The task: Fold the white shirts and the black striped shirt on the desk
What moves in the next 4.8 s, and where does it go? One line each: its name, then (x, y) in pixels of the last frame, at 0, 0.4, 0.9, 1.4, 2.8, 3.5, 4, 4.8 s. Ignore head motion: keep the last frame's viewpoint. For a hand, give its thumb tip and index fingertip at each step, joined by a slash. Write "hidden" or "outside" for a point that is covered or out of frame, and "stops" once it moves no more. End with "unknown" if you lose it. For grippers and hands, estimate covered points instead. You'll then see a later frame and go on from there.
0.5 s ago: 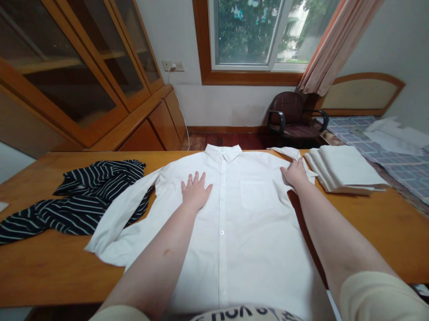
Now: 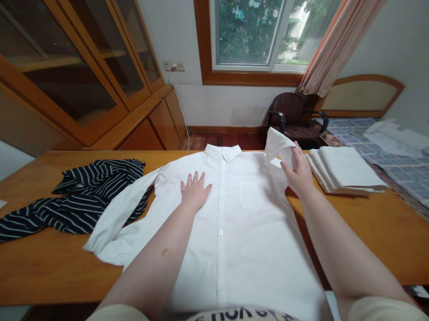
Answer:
left hand: (210, 184)/(203, 173) (210, 185)/(203, 174) (225, 194)/(221, 172) (226, 192)/(226, 186) (211, 198)/(210, 196) (199, 181)/(197, 181) (183, 167)/(180, 170) (182, 171)/(180, 173)
right hand: (283, 162)/(292, 145) (251, 197)/(244, 182) (250, 198)/(246, 191) (259, 184)/(254, 181) (262, 191)/(254, 181) (290, 172)/(291, 173) (283, 171)/(276, 169) (285, 187)/(284, 189)

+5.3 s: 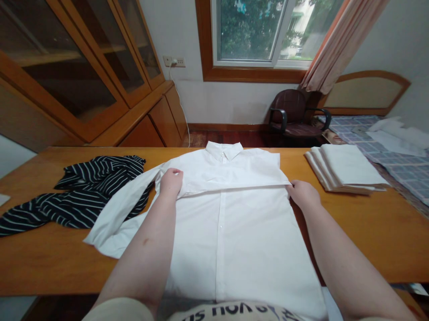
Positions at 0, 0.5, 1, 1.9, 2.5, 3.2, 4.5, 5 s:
left hand: (181, 173)/(180, 173) (177, 176)/(177, 175) (227, 205)/(231, 185) (223, 197)/(223, 199) stops
right hand: (288, 185)/(290, 191) (287, 184)/(288, 188) (289, 179)/(286, 180) (274, 154)/(274, 158) (275, 171)/(277, 175) (278, 177)/(283, 184) (281, 185)/(290, 188) (281, 186)/(289, 187)

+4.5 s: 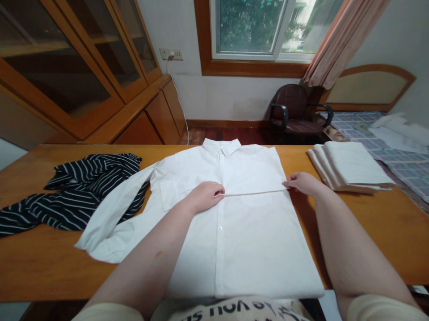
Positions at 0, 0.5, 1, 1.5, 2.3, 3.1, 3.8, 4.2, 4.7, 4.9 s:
left hand: (222, 197)/(223, 197) (222, 200)/(224, 198) (223, 207)/(228, 192) (220, 197)/(221, 199) (214, 196)/(216, 198) (213, 197)/(216, 198) (210, 196)/(221, 194) (211, 196)/(223, 194) (212, 198)/(225, 195) (215, 199)/(224, 195)
right hand: (282, 184)/(292, 188) (282, 185)/(291, 187) (287, 184)/(291, 187) (285, 175)/(289, 182) (288, 189)/(291, 189) (286, 191)/(292, 193) (286, 184)/(291, 192) (282, 174)/(286, 177) (284, 175)/(288, 180) (286, 168)/(286, 178)

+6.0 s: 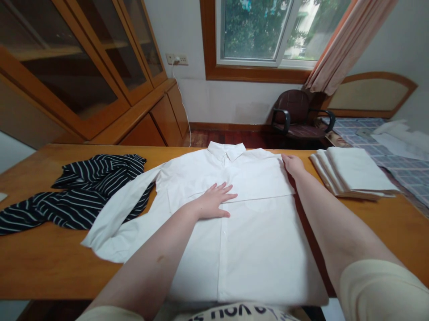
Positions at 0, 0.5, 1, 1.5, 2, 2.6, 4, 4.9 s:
left hand: (229, 217)/(237, 196) (229, 212)/(236, 197) (230, 207)/(235, 196) (231, 211)/(237, 199) (231, 210)/(237, 198) (229, 206)/(235, 196) (177, 185)/(173, 186) (240, 203)/(236, 192)
right hand: (281, 155)/(282, 160) (279, 154)/(284, 152) (248, 163)/(249, 156) (239, 163)/(241, 153) (233, 170)/(236, 159) (259, 179)/(263, 168) (248, 195)/(245, 179) (291, 168)/(283, 171)

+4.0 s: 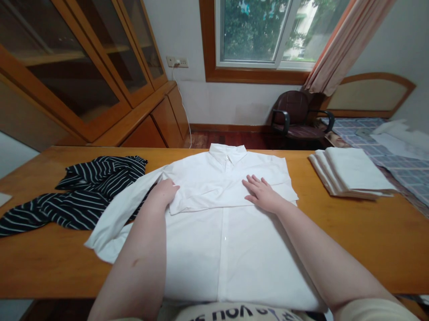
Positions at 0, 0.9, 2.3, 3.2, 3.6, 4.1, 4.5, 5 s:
left hand: (178, 186)/(174, 187) (240, 203)/(236, 193) (299, 217)/(299, 206) (301, 221)/(303, 211) (296, 212)/(293, 196) (296, 212)/(290, 194) (294, 210)/(292, 192) (291, 208)/(290, 198)
right hand: (247, 196)/(245, 180) (291, 169)/(283, 172) (292, 168)/(281, 170) (289, 168)/(281, 168) (290, 170)/(289, 173) (286, 193)/(297, 200) (290, 191)/(297, 195) (292, 193)/(299, 199)

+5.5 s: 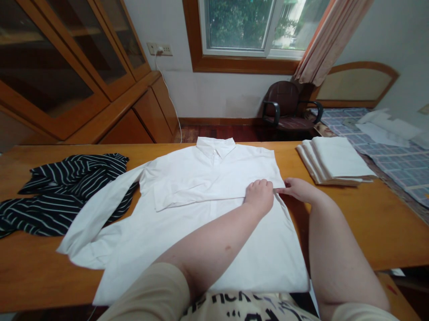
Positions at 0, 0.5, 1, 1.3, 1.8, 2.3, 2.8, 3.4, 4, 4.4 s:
left hand: (270, 190)/(269, 189) (272, 193)/(274, 190) (269, 190)/(273, 186) (272, 192)/(278, 189) (273, 197)/(279, 187) (278, 201)/(283, 189) (281, 204)/(284, 192) (281, 205)/(283, 193) (283, 211)/(286, 197) (283, 212)/(288, 198)
right hand: (275, 191)/(285, 192) (282, 189)/(286, 191) (280, 190)/(285, 192) (282, 191)/(285, 193) (280, 180)/(284, 188) (281, 179)/(283, 185) (274, 169)/(276, 173) (269, 156)/(275, 159) (275, 151)/(276, 156) unknown

